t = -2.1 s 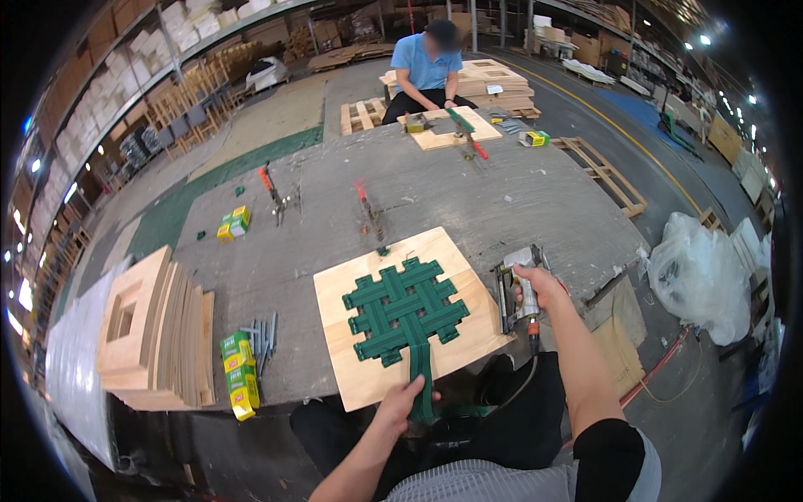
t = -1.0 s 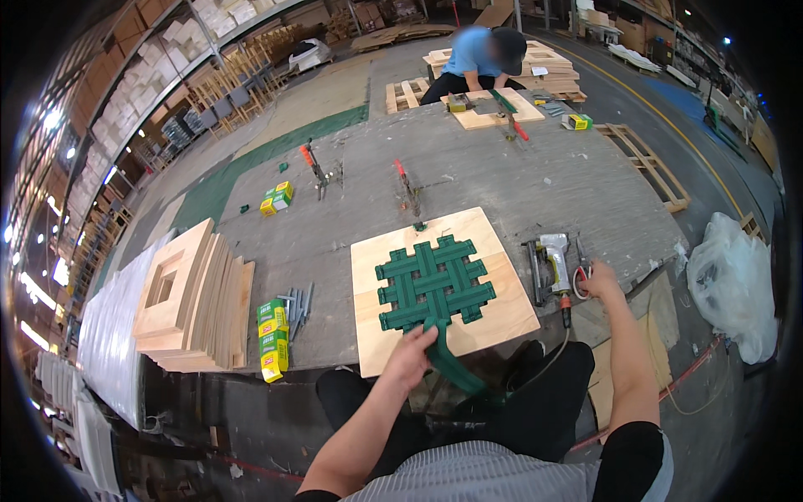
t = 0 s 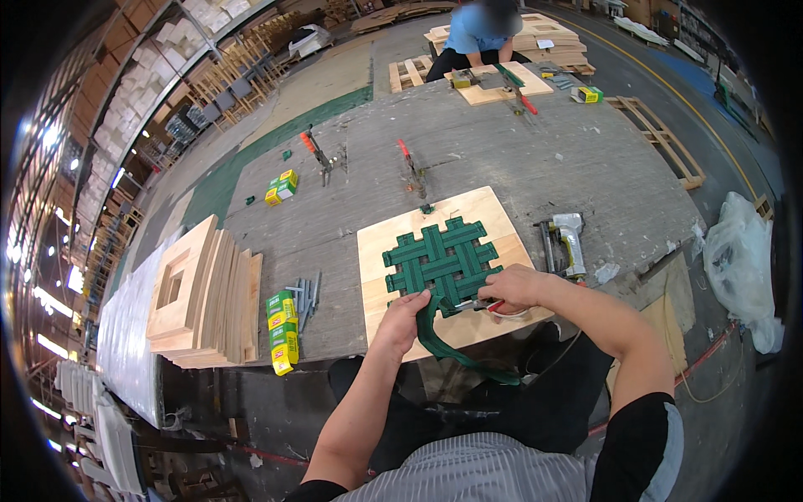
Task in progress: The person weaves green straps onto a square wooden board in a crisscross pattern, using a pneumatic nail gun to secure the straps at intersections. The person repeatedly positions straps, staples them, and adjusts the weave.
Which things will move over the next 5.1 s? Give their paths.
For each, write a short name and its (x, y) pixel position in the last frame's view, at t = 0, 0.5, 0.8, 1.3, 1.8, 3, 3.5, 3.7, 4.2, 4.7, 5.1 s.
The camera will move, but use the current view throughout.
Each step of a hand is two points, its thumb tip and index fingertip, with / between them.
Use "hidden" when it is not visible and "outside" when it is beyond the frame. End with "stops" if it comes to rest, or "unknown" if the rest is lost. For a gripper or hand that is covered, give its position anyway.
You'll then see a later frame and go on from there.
long green strap: (434, 343) (428, 348) (417, 361) (384, 355) (418, 341) (511, 310) (500, 305) (501, 304) (503, 303) (457, 292) (480, 301)
red-handled scissors: (489, 305) (525, 264) (615, 249) stops
left hand: (427, 290)/(438, 293) (427, 342)/(435, 343) (410, 353)/(423, 353) (377, 347)/(387, 348) (391, 315)/(395, 306) (440, 279)/(434, 280) (416, 262)/(419, 261) (413, 262)/(417, 260) (417, 256)/(420, 260) (414, 258)/(415, 263) (393, 234)/(395, 229)
right hand: (494, 316)/(486, 298) (525, 274)/(528, 254) (614, 254)/(621, 239) (540, 297)/(543, 284) (452, 379)/(450, 372) (435, 296)/(434, 290) (438, 254)/(435, 269) (434, 248)/(429, 266) (431, 249)/(432, 272) (465, 291)/(464, 286) (520, 315)/(531, 307)

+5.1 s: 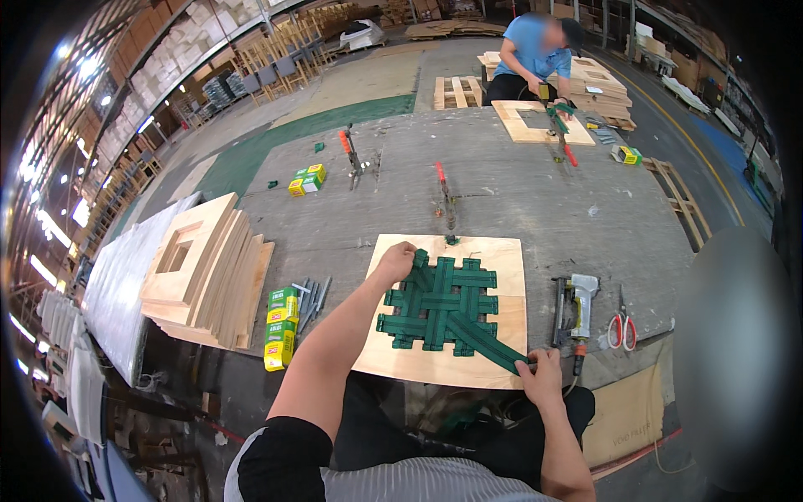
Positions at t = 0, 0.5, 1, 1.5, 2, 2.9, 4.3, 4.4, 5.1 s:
pneumatic nail gun: (576, 309) (576, 309) (576, 309) (576, 309) (576, 309) (576, 309) (571, 308) (572, 307) (426, 265)
left hand: (413, 257)/(415, 252) (421, 256)/(414, 253) (416, 248)/(412, 251) (415, 267)/(417, 272) (415, 267)/(418, 275) (394, 280)/(395, 269) (407, 276)/(404, 265) stops
right hand: (518, 364)/(531, 357) (516, 372)/(527, 376) (521, 376)/(534, 379) (471, 298)/(472, 290) (427, 273)/(423, 265) (416, 258)/(416, 256) (578, 301)/(592, 303) (576, 302)/(587, 300) (418, 253)/(424, 251)

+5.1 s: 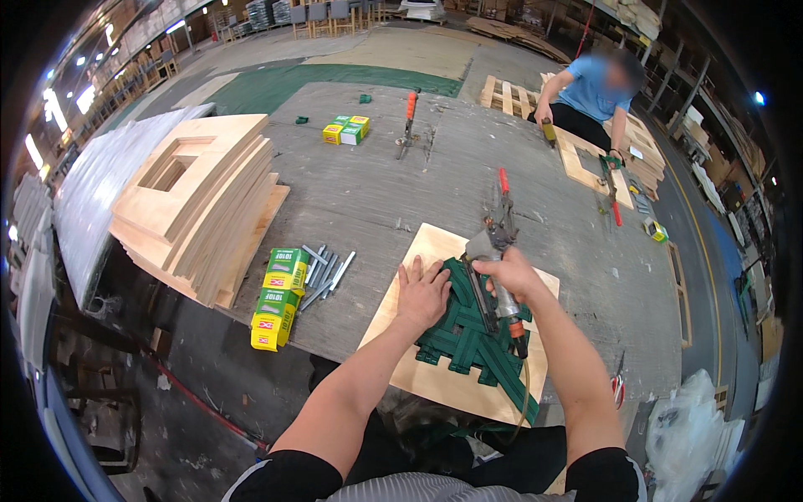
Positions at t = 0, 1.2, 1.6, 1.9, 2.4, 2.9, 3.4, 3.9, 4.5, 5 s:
long green strap: (504, 373) (503, 365) (503, 367) (502, 367) (504, 373) (509, 380) (495, 385) (502, 412) (494, 403) (490, 394)
pneumatic nail gun: (494, 286) (468, 282) (469, 284) (472, 279) (499, 286) (585, 354) stops
left hand: (448, 284)/(446, 269) (447, 284)/(442, 278) (446, 286)/(442, 281) (446, 285)/(442, 280) (446, 285)/(443, 277) (433, 355)/(430, 334) (418, 335)/(413, 314) (471, 409)/(471, 414) (503, 418)/(496, 435) (465, 413)/(500, 379)
right hand: (475, 265)/(478, 262) (450, 269)/(457, 271) (451, 273)/(457, 272) (454, 270)/(462, 270) (483, 266)/(489, 264) (589, 330)/(585, 339) (505, 413)/(512, 410) (508, 438)/(497, 451) (484, 367)/(468, 376) (484, 384)/(474, 394)

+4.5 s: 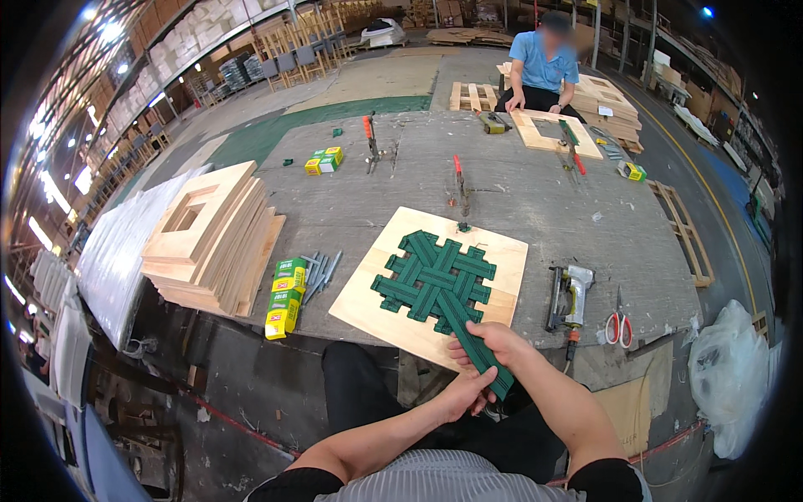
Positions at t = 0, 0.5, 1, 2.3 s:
long green strap: (474, 348) (471, 341) (483, 365) (486, 367)
left hand: (494, 367)/(494, 387) (462, 372)/(482, 329) (451, 368)/(478, 329) (454, 367)/(484, 339)
right hand: (469, 323)/(457, 335) (473, 340)/(467, 352) (490, 387)/(484, 403) (497, 396)/(495, 411)

